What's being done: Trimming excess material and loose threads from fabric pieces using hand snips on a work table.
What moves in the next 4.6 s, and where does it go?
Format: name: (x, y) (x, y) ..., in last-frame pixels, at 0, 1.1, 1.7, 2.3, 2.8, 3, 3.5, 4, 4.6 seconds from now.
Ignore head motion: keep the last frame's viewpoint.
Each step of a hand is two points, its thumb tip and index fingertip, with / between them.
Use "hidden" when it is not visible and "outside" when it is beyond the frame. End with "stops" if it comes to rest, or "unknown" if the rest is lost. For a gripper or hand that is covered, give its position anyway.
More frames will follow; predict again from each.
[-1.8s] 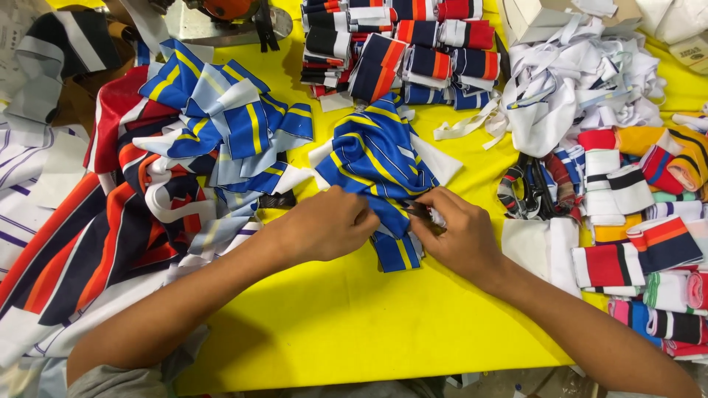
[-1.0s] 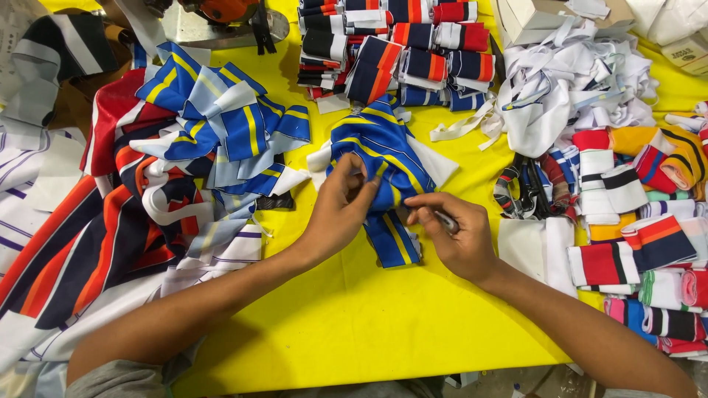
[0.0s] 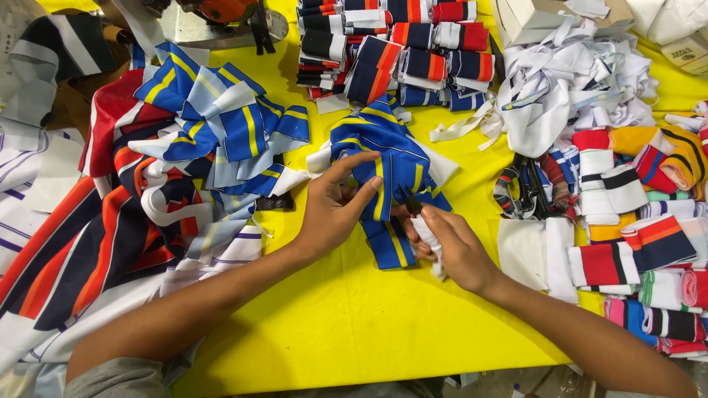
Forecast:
left hand: (380, 184)/(377, 153) (390, 202)/(380, 170) (393, 201)/(379, 171) (390, 202)/(377, 173) (391, 208)/(380, 176) (391, 210)/(380, 174) (394, 216)/(383, 177) (396, 221)/(386, 181) (396, 221)/(388, 185)

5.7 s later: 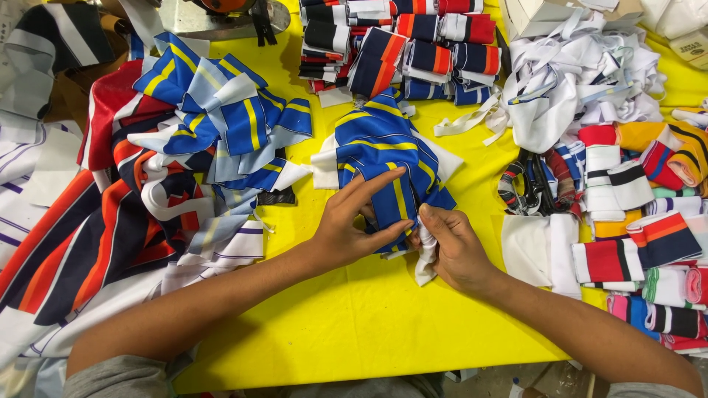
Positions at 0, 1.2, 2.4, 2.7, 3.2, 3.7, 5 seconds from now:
left hand: (405, 227)/(399, 173) (395, 205)/(393, 165) (402, 220)/(403, 172) (404, 222)/(403, 172) (399, 218)/(393, 163) (404, 224)/(398, 165) (410, 230)/(406, 165)

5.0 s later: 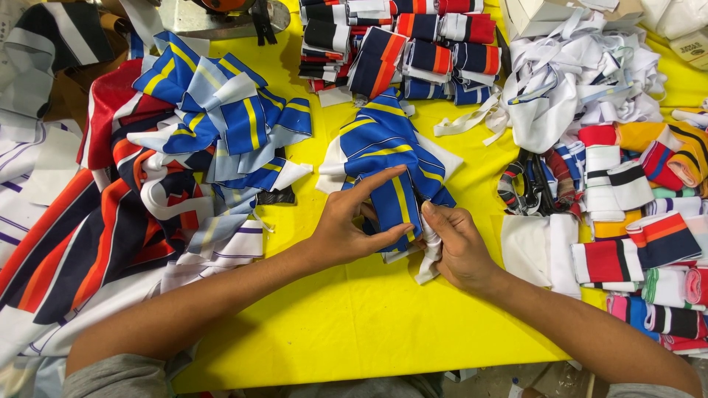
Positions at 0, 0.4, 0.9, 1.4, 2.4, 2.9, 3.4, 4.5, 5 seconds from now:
left hand: (409, 229)/(405, 164) (411, 234)/(408, 168) (412, 240)/(410, 168) (413, 244)/(413, 170) (403, 219)/(399, 164) (404, 222)/(396, 161) (404, 226)/(393, 163) (405, 232)/(392, 164) (404, 233)/(394, 165)
right hand: (425, 206)/(417, 236) (425, 202)/(423, 237) (422, 201)/(428, 242) (418, 193)/(425, 239) (423, 206)/(429, 243) (419, 203)/(432, 241) (418, 204)/(433, 244) (423, 209)/(431, 245) (424, 209)/(433, 245)

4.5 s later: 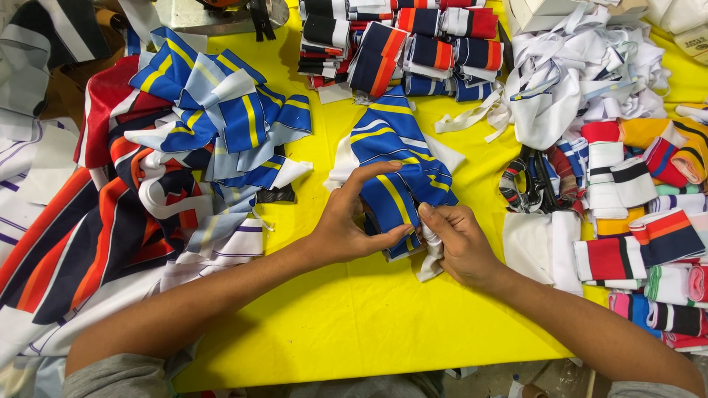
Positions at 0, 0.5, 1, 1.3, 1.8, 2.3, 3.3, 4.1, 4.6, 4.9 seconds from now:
left hand: (406, 231)/(393, 162) (405, 232)/(395, 163) (396, 206)/(379, 155) (395, 213)/(379, 157) (398, 217)/(381, 159) (401, 221)/(388, 160) (393, 213)/(373, 155) (400, 222)/(384, 155) (389, 199)/(372, 154) (391, 202)/(372, 154)
right hand: (424, 206)/(433, 243) (425, 207)/(434, 243) (422, 206)/(425, 242) (423, 208)/(429, 245) (421, 209)/(424, 243) (421, 208)/(420, 239) stops

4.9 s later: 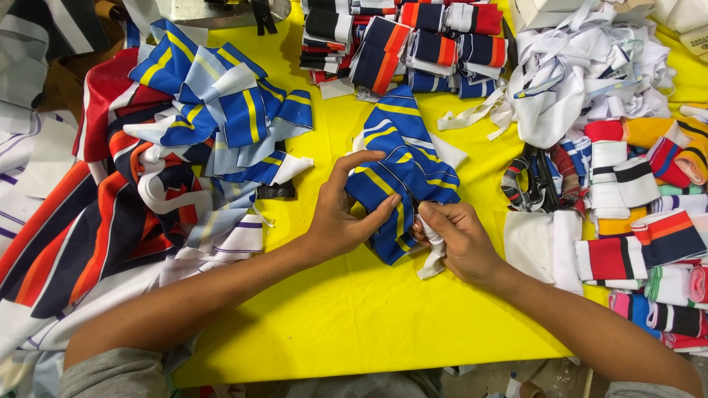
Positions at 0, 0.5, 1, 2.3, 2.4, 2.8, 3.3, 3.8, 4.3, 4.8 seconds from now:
left hand: (392, 200)/(373, 151) (390, 200)/(370, 150) (394, 207)/(372, 153) (397, 219)/(375, 153) (398, 218)/(376, 153) (399, 223)/(381, 153) (394, 205)/(372, 148) (398, 216)/(380, 149) (400, 222)/(384, 151) (398, 208)/(382, 144)

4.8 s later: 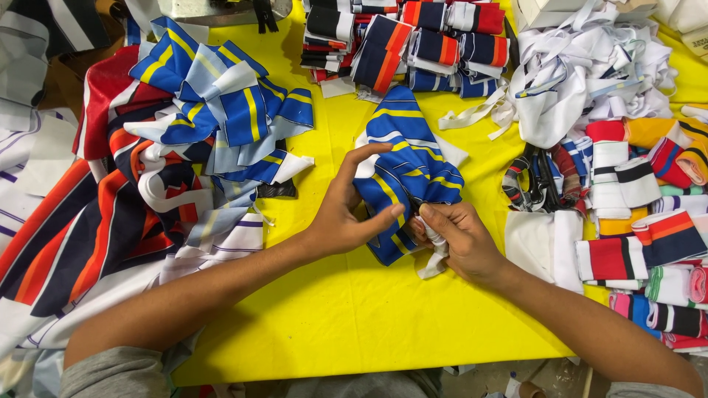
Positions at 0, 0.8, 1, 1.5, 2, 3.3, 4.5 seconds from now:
left hand: (399, 208)/(383, 143) (397, 208)/(370, 149) (397, 208)/(370, 149) (399, 215)/(373, 151) (400, 219)/(378, 152) (395, 200)/(377, 153) (399, 209)/(379, 148)

